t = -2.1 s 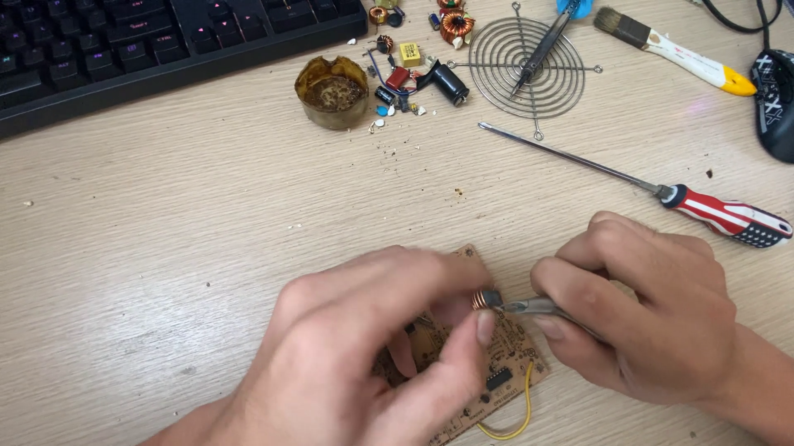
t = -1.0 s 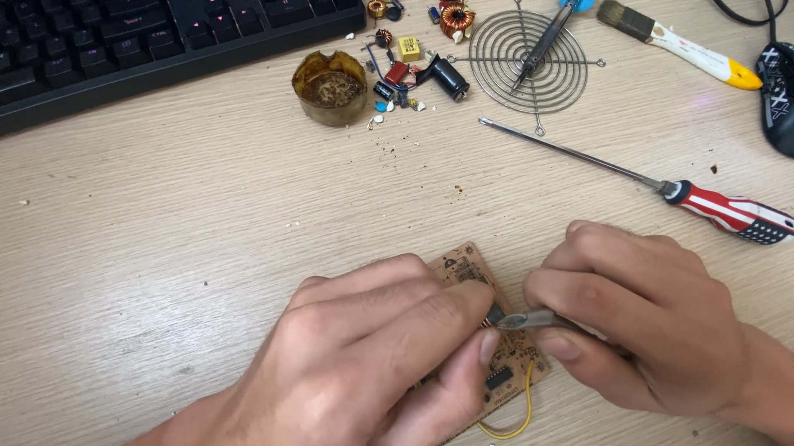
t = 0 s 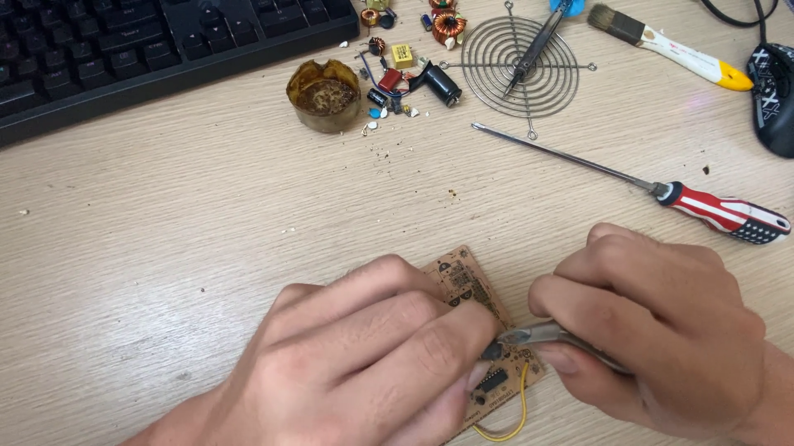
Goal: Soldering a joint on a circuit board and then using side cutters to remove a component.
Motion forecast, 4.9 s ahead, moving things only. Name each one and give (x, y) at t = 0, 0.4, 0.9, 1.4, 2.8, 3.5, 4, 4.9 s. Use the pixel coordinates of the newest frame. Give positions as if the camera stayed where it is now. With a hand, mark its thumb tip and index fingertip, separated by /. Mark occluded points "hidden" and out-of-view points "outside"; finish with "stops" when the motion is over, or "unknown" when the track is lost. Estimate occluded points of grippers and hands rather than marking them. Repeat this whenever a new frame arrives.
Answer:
metal side cutters: (561, 336) (550, 343) (570, 354) (558, 354) (555, 375) (570, 325) (574, 327) (574, 315)
small copper-wound toroidal inductor: (491, 352) (487, 357) (489, 354) (493, 356) (487, 388) (501, 335) (503, 336) (487, 322)
left hand: (476, 322)/(490, 315) (483, 350)/(493, 328) (471, 327)/(486, 318) (476, 332)/(487, 321) (488, 386)/(419, 414) (494, 363)/(496, 304) (497, 364)/(504, 296) (476, 339)/(484, 329)
right hand: (557, 353)/(542, 304) (547, 363)/(549, 299) (560, 371)/(550, 311) (558, 372)/(547, 313) (551, 385)/(551, 333) (578, 336)/(556, 292) (583, 340)/(558, 294) (578, 332)/(558, 284)

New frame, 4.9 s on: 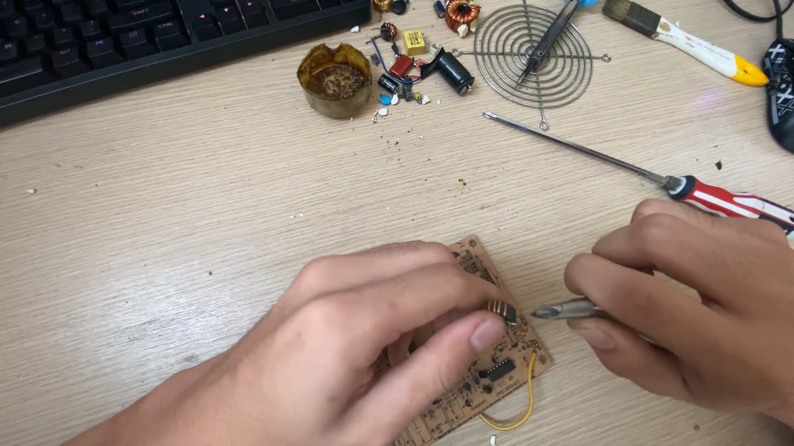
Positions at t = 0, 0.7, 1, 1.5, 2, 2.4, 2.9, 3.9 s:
metal side cutters: (586, 308) (581, 289) (533, 267) (516, 273) (504, 273) (502, 270) (524, 293) (523, 281)
small copper-wound toroidal inductor: (502, 311) (489, 290) (438, 263) (431, 267) (398, 234) hidden hidden hidden
brown circuit board with yellow wire: (432, 346) (432, 346) (432, 346) (432, 346) (432, 346) (432, 346) (401, 376) (400, 380)
left hand: (493, 327)/(499, 319) (482, 303)/(468, 294) (436, 280)/(436, 269) (420, 269)/(441, 276) (403, 251)/(401, 246) (423, 276)/(423, 286) (406, 295)/(409, 308) (429, 294)/(404, 306)
right hand: (589, 325)/(570, 277) (531, 301)/(532, 251) (507, 278)/(493, 236) (486, 292)/(472, 247) (475, 310)/(462, 249) (477, 305)/(463, 242) (508, 328)/(493, 278) (506, 303)/(516, 279)

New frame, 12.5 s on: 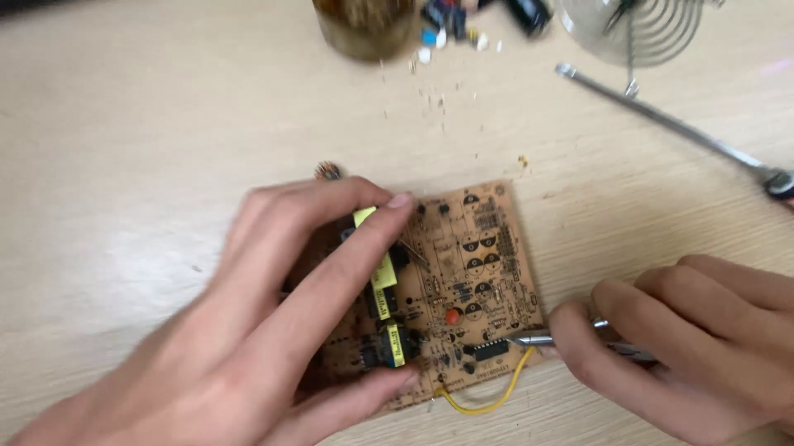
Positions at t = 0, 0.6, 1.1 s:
metal side cutters: (583, 337) (602, 326) (598, 314)
brown circuit board with yellow wire: hidden (427, 349) (438, 364)
right hand: (592, 298)/(577, 310) (581, 343)/(595, 310) (563, 332)/(599, 306)

